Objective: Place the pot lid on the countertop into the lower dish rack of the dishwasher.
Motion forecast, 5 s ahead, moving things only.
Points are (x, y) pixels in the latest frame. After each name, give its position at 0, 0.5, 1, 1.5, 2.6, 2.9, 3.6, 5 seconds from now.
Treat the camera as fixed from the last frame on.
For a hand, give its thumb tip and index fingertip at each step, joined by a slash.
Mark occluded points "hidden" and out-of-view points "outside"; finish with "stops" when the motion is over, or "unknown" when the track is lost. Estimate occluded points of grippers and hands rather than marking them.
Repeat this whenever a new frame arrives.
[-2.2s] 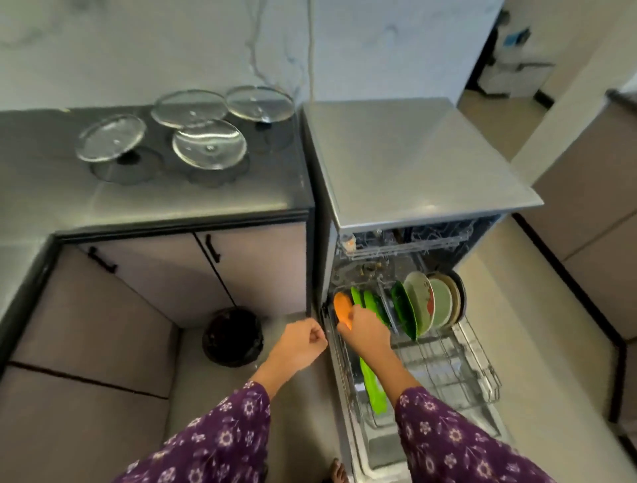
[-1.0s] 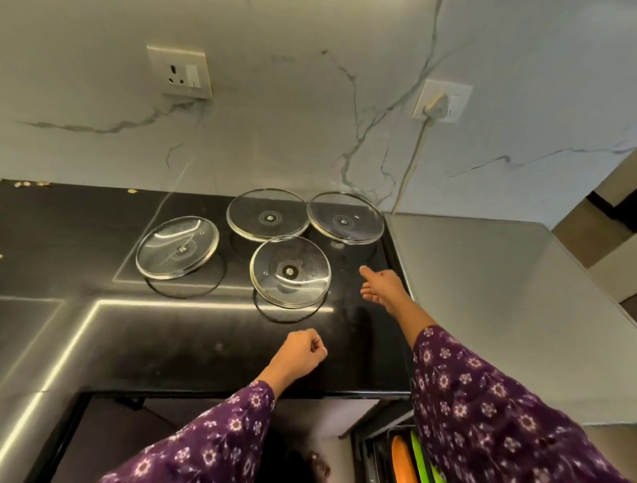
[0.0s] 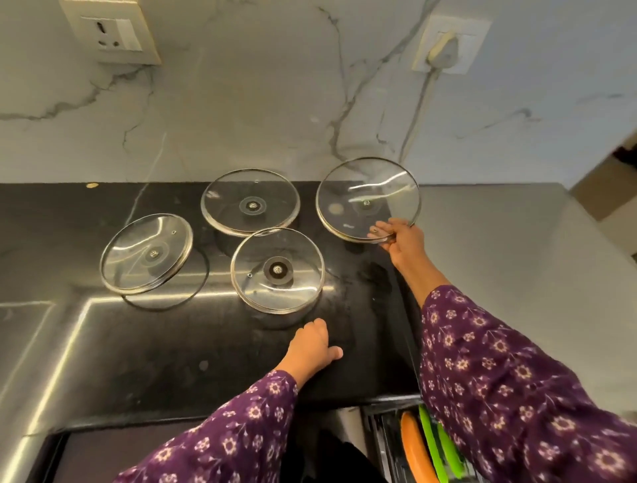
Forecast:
large glass pot lid: (368, 200) (562, 322) outside outside outside outside outside outside
left hand: (340, 349)/(320, 332) (386, 377)/(374, 367) outside (619, 474)/(621, 463) (603, 462)/(603, 448) (598, 462)/(605, 451) (599, 460)/(607, 449) (602, 465)/(609, 451)
right hand: (385, 229)/(387, 222) (594, 381)/(606, 369) outside outside outside outside outside outside

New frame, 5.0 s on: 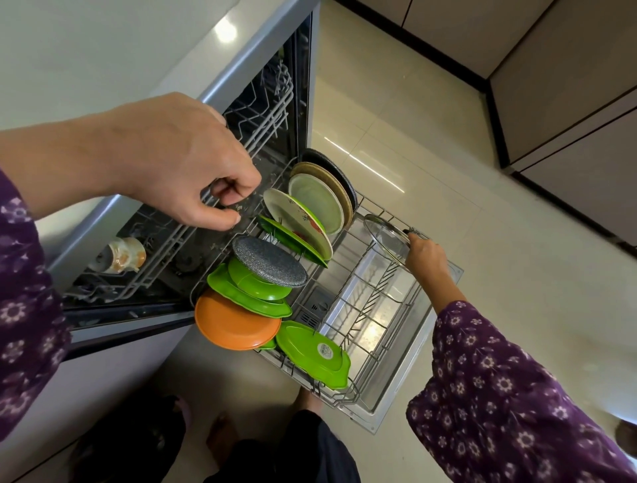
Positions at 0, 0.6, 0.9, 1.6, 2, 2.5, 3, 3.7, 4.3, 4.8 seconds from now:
left hand: (237, 217)/(217, 193) (236, 219)/(217, 193) (234, 217)/(217, 192) (239, 212)/(218, 189) (237, 211)/(219, 189) (241, 206)/(212, 199) outside outside outside (133, 278)/(47, 307)
right hand: (419, 252)/(411, 241) (423, 250)/(420, 245) (422, 260)/(418, 255) (413, 255)/(403, 240) (401, 261)/(407, 235) (347, 250)/(362, 217) outside outside unknown

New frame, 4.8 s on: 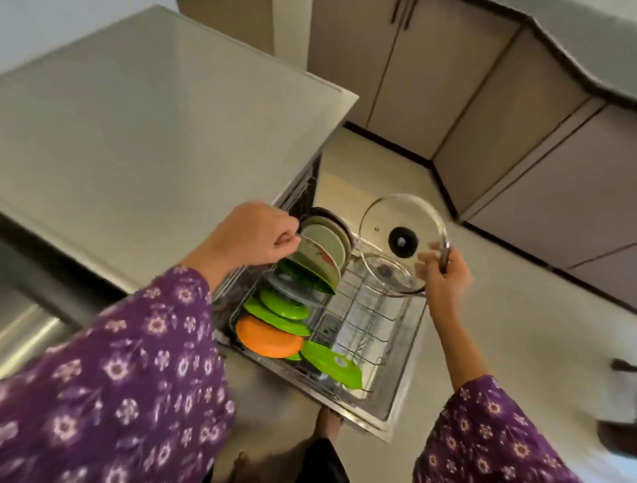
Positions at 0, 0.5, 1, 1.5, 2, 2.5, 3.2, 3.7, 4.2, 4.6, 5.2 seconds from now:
small glass pot lid: (403, 244) (384, 281) (356, 304) (349, 320) (339, 319) (359, 329) stops
left hand: (292, 238)/(273, 242) (301, 226)/(295, 219) (296, 232)/(291, 222) (296, 232)/(290, 224) (298, 227)/(289, 223) (296, 227)/(289, 223) (300, 225)/(291, 222) (300, 223)/(288, 221) (304, 226)/(293, 224) (194, 258)/(172, 267) outside
right hand: (431, 255)/(429, 248) (398, 284)/(393, 274) (372, 309)/(364, 297) (367, 329)/(360, 313) (354, 329)/(347, 313) (374, 338)/(368, 321) (372, 332)/(372, 327) (374, 334)/(378, 316) (358, 319)/(363, 303) (296, 259)/(300, 253) outside

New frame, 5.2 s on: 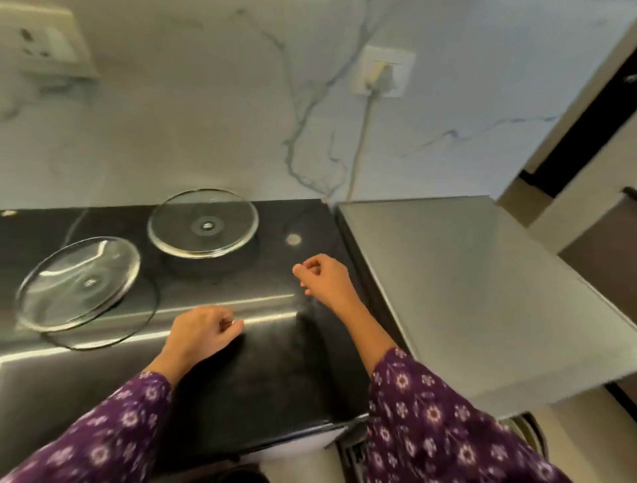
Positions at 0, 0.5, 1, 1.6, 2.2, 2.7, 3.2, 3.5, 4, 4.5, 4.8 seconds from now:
large glass pot lid: (203, 223) (197, 220) (245, 226) (630, 421) outside outside outside outside outside outside outside
left hand: (241, 320)/(220, 331) (234, 323)/(210, 332) (233, 324)/(207, 333) (323, 336)/(298, 346) (548, 448)/(545, 433) (575, 434)/(564, 418) stops
right hand: (295, 269)/(302, 270) (222, 234)/(223, 241) (276, 254)/(275, 242) (612, 468)/(616, 445) outside outside outside outside outside outside outside

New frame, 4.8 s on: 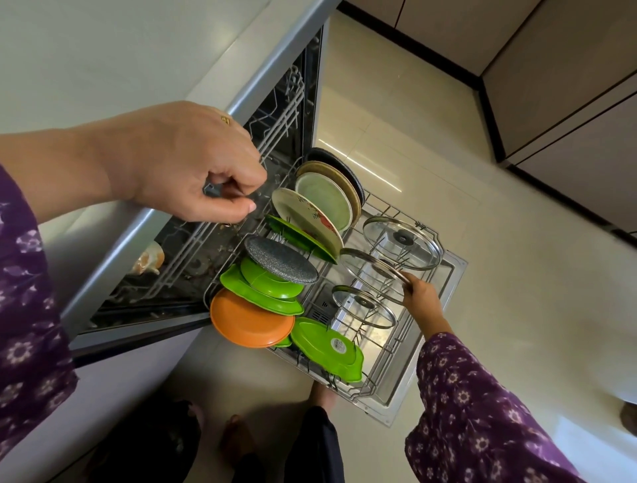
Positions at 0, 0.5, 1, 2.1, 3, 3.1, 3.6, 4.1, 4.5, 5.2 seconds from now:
left hand: (254, 197)/(215, 186) (253, 211)/(248, 218) (253, 202)/(217, 190) (252, 198)/(215, 186) outside outside outside outside outside outside
right hand: (406, 287)/(401, 272) (400, 283)/(395, 274) (403, 293)/(395, 273) (394, 308)/(399, 289) outside outside unknown

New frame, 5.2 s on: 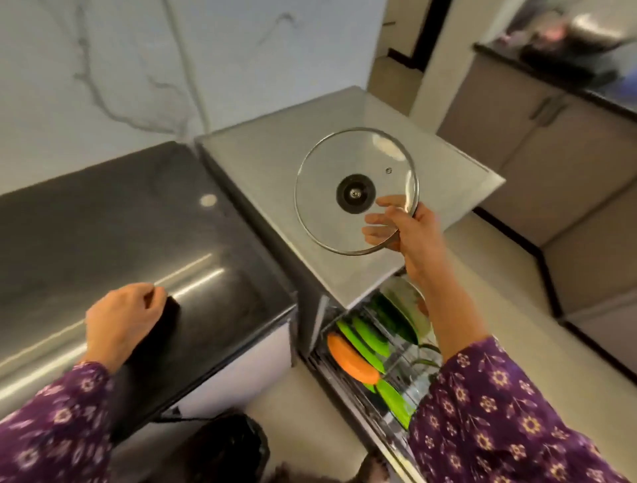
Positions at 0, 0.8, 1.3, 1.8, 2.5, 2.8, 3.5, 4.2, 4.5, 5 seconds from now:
glass pot lid: (356, 191) (524, 320) (476, 334) (473, 343) (473, 346) (473, 346) (471, 346) (471, 344) (473, 345) (467, 348)
left hand: (156, 291)/(145, 314) (449, 256)/(442, 254) (443, 258)/(437, 255) (442, 255)/(434, 253) (440, 254)/(435, 252) (434, 256)/(432, 252) (436, 256)/(432, 252) (440, 256)/(437, 254) (440, 255)/(436, 253) (442, 268)/(445, 263)
right hand: (387, 212)/(379, 206) (540, 335)/(531, 329) (489, 350)/(481, 338) (485, 355)/(479, 347) (486, 361)/(481, 351) (485, 359)/(481, 351) (483, 364)/(480, 355) (479, 364)/(479, 352) stops

